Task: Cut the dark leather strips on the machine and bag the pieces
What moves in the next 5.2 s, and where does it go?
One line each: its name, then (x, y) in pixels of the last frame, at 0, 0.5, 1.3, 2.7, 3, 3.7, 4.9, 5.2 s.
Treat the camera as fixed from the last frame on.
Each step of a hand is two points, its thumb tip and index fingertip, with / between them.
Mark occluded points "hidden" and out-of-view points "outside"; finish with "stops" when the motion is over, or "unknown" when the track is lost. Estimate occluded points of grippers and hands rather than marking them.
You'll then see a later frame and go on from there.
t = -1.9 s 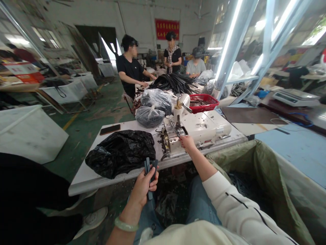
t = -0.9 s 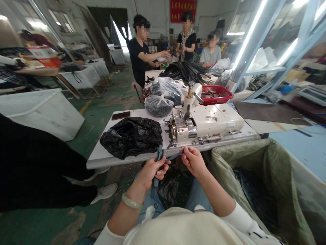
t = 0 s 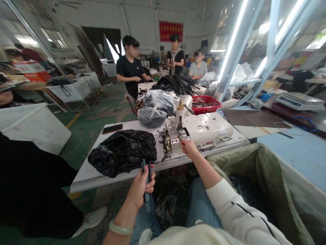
small bunch of dark leather strips: (147, 177) (148, 175) (153, 182) (151, 187) (151, 181) (158, 178) (158, 180) (167, 181)
dark leather strip: (180, 137) (217, 139) hidden hidden hidden hidden hidden hidden
dark leather strip: hidden hidden (166, 173) (179, 136) (183, 139) (197, 153) hidden hidden
left hand: (149, 166)/(153, 166) (154, 168)/(156, 167) (163, 176)/(162, 176) (154, 175)/(161, 174) (156, 175)/(161, 175) (167, 174)/(167, 177) (167, 176)/(168, 176) (178, 175)/(177, 180)
right hand: (181, 137)/(182, 143) (214, 141)/(209, 144) (175, 160)/(171, 162) (179, 137)/(181, 141) unknown

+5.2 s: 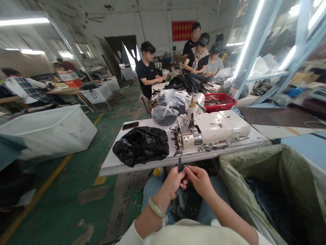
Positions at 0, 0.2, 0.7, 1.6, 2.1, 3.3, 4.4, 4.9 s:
small bunch of dark leather strips: (179, 171) (171, 174) (170, 175) (166, 172) (166, 169) (165, 171) (166, 160) (163, 163)
dark leather strip: (185, 168) (180, 169) (182, 164) (192, 132) hidden hidden hidden hidden
dark leather strip: hidden hidden hidden hidden hidden (182, 166) (179, 164) (191, 133)
left hand: (189, 167)/(188, 172) (180, 169)/(180, 171) (181, 169)/(179, 169) (169, 163)/(172, 165) (173, 164)/(173, 168) (175, 169)/(171, 174) (174, 156)/(171, 161) (164, 155)/(166, 162)
right hand: (188, 167)/(185, 174) (184, 161)/(180, 165) (185, 161)/(182, 160) (191, 133)/(191, 137) unknown

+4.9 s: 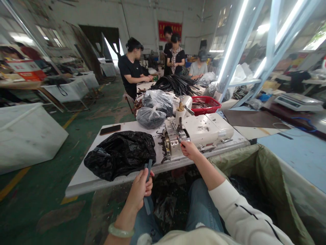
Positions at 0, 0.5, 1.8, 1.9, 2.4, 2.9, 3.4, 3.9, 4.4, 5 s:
small bunch of dark leather strips: (148, 177) (151, 179) (150, 181) (149, 181) (147, 178) (149, 180) (148, 181) (150, 187) (150, 190) (161, 204)
dark leather strip: hidden hidden (171, 177) (170, 178) (173, 174) (171, 177) (173, 181) (179, 146) (187, 135) hidden
left hand: (149, 167)/(152, 174) (156, 172)/(159, 177) (164, 178)/(158, 182) (163, 176)/(157, 182) (162, 175)/(155, 180) (161, 174)/(159, 180) (160, 175)/(157, 181) (155, 171)/(157, 176) (156, 174)/(158, 181) (171, 182)/(173, 184)

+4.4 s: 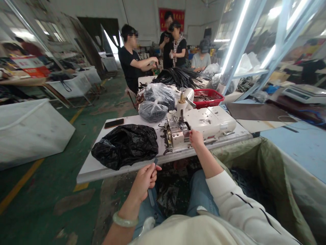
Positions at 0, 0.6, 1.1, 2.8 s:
small bunch of dark leather strips: (153, 177) (162, 189) (153, 200) (152, 181)
left hand: (158, 163)/(160, 169) (172, 169)/(174, 172) (165, 170)/(165, 179) (145, 153)/(156, 162)
right hand: (196, 129)/(194, 131) (174, 158)/(171, 163) (182, 158)/(178, 160) unknown

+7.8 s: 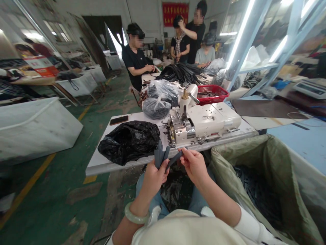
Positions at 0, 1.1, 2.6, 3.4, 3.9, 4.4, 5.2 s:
large bunch of dark leather strips: (160, 158) (150, 160) (157, 156) (157, 158) (154, 157) (158, 159) (155, 156)
dark leather strip: (174, 159) (175, 173) hidden hidden hidden hidden hidden
dark leather strip: hidden hidden hidden (178, 156) (181, 162) (178, 164) (191, 123)
left hand: (170, 159)/(168, 165) (165, 159)/(165, 162) (167, 158)/(169, 159) (168, 161)/(171, 166) (168, 160)/(168, 165) (166, 160)/(163, 163) (164, 159)/(165, 163)
right hand: (182, 149)/(179, 151) (183, 180)/(180, 173) unknown

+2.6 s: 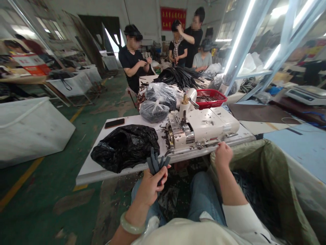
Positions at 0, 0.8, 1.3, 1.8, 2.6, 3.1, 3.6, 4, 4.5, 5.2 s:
large bunch of dark leather strips: (156, 165) (156, 168) (154, 167) (158, 169) (154, 165) (171, 166) (160, 169) (155, 167) (164, 169) (160, 167)
dark leather strip: hidden (178, 165) (183, 173) (178, 174) (191, 129) hidden hidden hidden hidden hidden
dark leather strip: hidden hidden hidden hidden hidden hidden (176, 167) (185, 164) (181, 167) (185, 140)
left hand: (167, 168)/(169, 168) (168, 171)/(171, 176) (169, 171)/(168, 175) (166, 170)/(163, 173) (164, 169)/(165, 173) (183, 174)/(180, 174) (171, 174)/(173, 179) (166, 172)/(169, 177) (178, 177)/(173, 178) (171, 168)/(170, 170)

